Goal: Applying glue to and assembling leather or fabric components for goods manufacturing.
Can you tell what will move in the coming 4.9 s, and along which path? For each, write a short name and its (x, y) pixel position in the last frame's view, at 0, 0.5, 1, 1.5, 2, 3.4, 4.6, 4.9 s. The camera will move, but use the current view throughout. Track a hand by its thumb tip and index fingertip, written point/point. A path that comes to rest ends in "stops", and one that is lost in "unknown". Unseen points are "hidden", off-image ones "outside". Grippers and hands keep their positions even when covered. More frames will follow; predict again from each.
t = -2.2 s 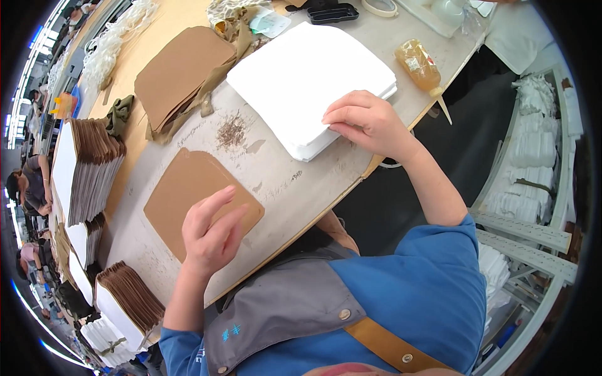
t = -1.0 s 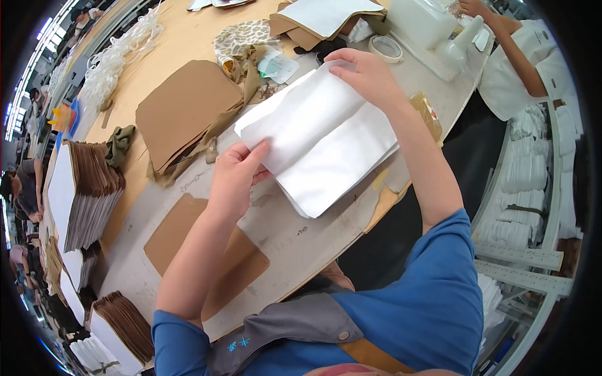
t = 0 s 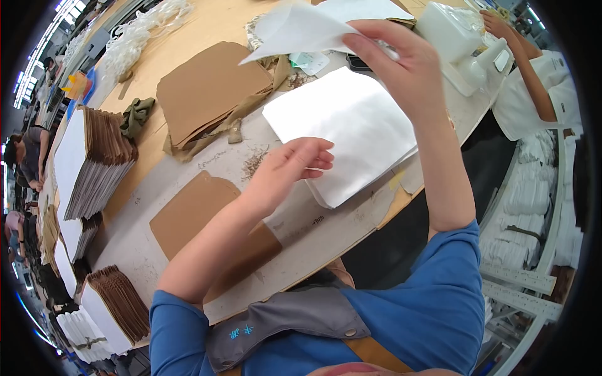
white fabric lining sheet: (306, 30) (333, 174) (314, 193) (228, 246) (200, 232) (198, 221) (201, 215) (198, 216)
left hand: (308, 140)/(330, 150) (274, 140)/(300, 153) (266, 204)/(265, 190) (186, 261)/(182, 248) (173, 247)/(169, 241) (168, 240)/(166, 232) (201, 215)/(193, 190) (208, 228)/(205, 203)
right hand: (345, 49)/(344, 40) (332, 214)/(331, 191) (376, 178)/(378, 149) (273, 223)/(270, 183) (239, 211)/(228, 205) (232, 196)/(227, 188) (231, 209)/(218, 199) (222, 214)/(207, 187)

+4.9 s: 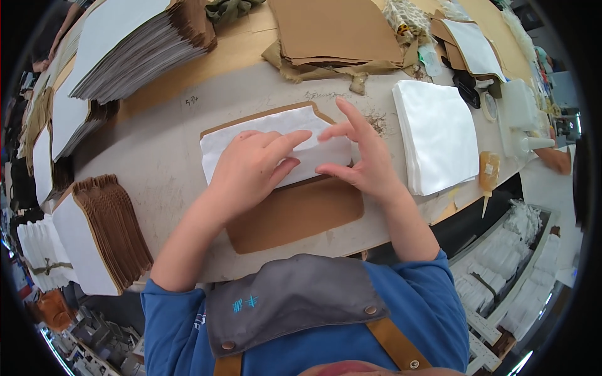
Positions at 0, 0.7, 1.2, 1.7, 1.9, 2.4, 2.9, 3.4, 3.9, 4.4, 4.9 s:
white fabric lining sheet: (287, 149) (277, 172) (280, 177) stops
left hand: (288, 167)/(303, 139) (222, 228)/(227, 216) (226, 239)/(235, 233) (230, 243)/(236, 239) (229, 243)/(236, 239) (229, 243)/(234, 238) (230, 243)/(240, 237) (235, 246)/(240, 242) (231, 249)/(237, 244) (236, 258)/(236, 247) (270, 258)/(278, 206)
right hand: (323, 159)/(327, 123) (347, 207)/(332, 194) (348, 215)/(335, 204) (345, 217)/(339, 213) (346, 218)/(339, 215) (346, 217)/(339, 215) (345, 216)/(340, 212) (345, 217)/(340, 214) (345, 217)/(339, 214) (346, 219)/(340, 212) (344, 223)/(340, 215)

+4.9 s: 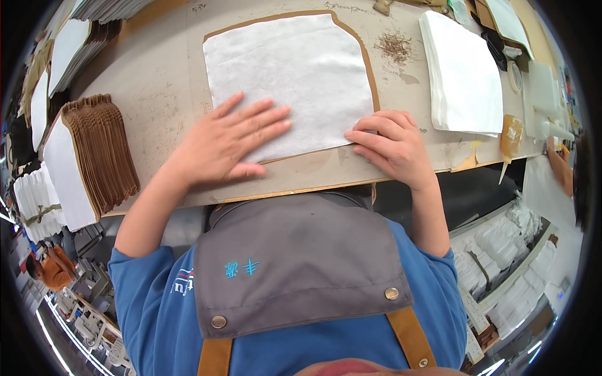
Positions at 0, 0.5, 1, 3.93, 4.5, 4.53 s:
left hand: (269, 179)/(284, 120) (296, 192)/(314, 135) (317, 188)/(340, 133) (321, 84)/(321, 33) (238, 83)/(210, 40) (240, 86)/(214, 39)
right hand: (358, 148)/(354, 136) (357, 147)/(353, 136) (392, 139)/(396, 129) (333, 118)/(341, 56) (323, 106)/(333, 44) (317, 106)/(325, 43)

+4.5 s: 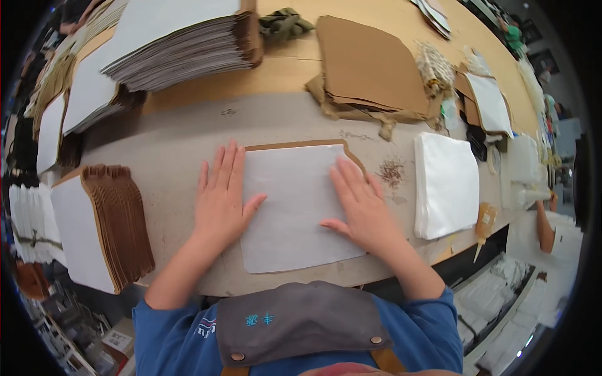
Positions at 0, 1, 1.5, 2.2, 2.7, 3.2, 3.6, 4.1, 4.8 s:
left hand: (256, 196)/(238, 148) (246, 175)/(238, 149) (246, 167)/(240, 149) (235, 158)/(241, 150) (231, 157)/(237, 158) (225, 156)/(230, 161) (219, 157)/(223, 161) (215, 147)/(217, 141) (218, 149)/(216, 129)
right hand: (322, 223)/(334, 169) (351, 185)/(369, 148) (348, 177)/(360, 141) (351, 157)/(351, 154) (350, 159)/(348, 158) (350, 153)/(344, 150) (349, 154)/(340, 158) (354, 148)/(344, 150) (340, 140)/(335, 141)

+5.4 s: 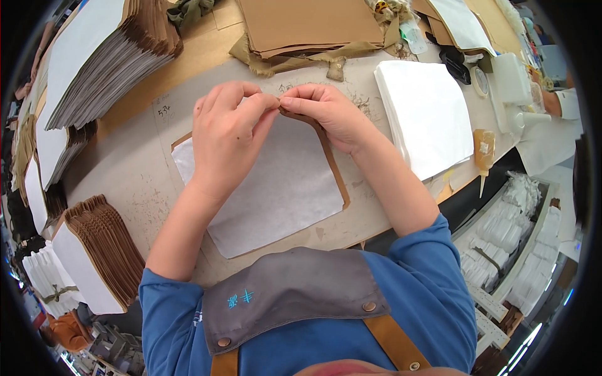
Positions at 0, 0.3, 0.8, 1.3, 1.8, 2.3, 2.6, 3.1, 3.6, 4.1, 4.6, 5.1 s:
white fabric lining sheet: (265, 179) (265, 179) (265, 181) (264, 191) (257, 190) (261, 180) (259, 179) (255, 183) (254, 181) (259, 180) stops
left hand: (269, 112)/(271, 106) (268, 111)/(266, 109) (265, 116)/(265, 113) (261, 195)/(265, 193) (248, 181)/(253, 168) (212, 164)/(193, 125) (226, 171)/(210, 129) (217, 123)/(213, 102) (193, 131)/(188, 109) (238, 204)/(230, 156) (235, 201)/(229, 157) (235, 205)/(221, 157)
right hand: (284, 100)/(277, 105) (281, 105)/(276, 109) (281, 104)/(276, 109) (290, 94)/(289, 93) (270, 186)/(251, 123) (256, 135)/(262, 113) (257, 126)/(260, 118) (267, 158)/(256, 154) (265, 131)/(263, 125) (264, 121)/(267, 115) (265, 119)/(268, 111) (280, 99)/(287, 86)

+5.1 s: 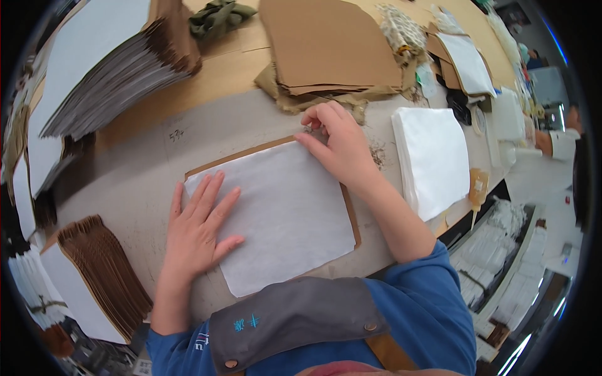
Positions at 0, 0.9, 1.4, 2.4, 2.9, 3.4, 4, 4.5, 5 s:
left hand: (247, 240)/(233, 189) (296, 207)/(311, 163) (303, 231)/(315, 178) (224, 208)/(183, 174) (223, 209)/(184, 176) (243, 254)/(207, 222) (229, 260)/(199, 225) (278, 286)/(256, 252) (233, 289)/(213, 276)
right hand: (301, 137)/(310, 124) (343, 224)/(341, 213) (342, 224)/(341, 214) (306, 225)/(316, 174) (296, 202)/(322, 148) (271, 257)/(274, 203) (319, 261)/(335, 213) (320, 264)/(327, 217) (301, 268)/(290, 253)

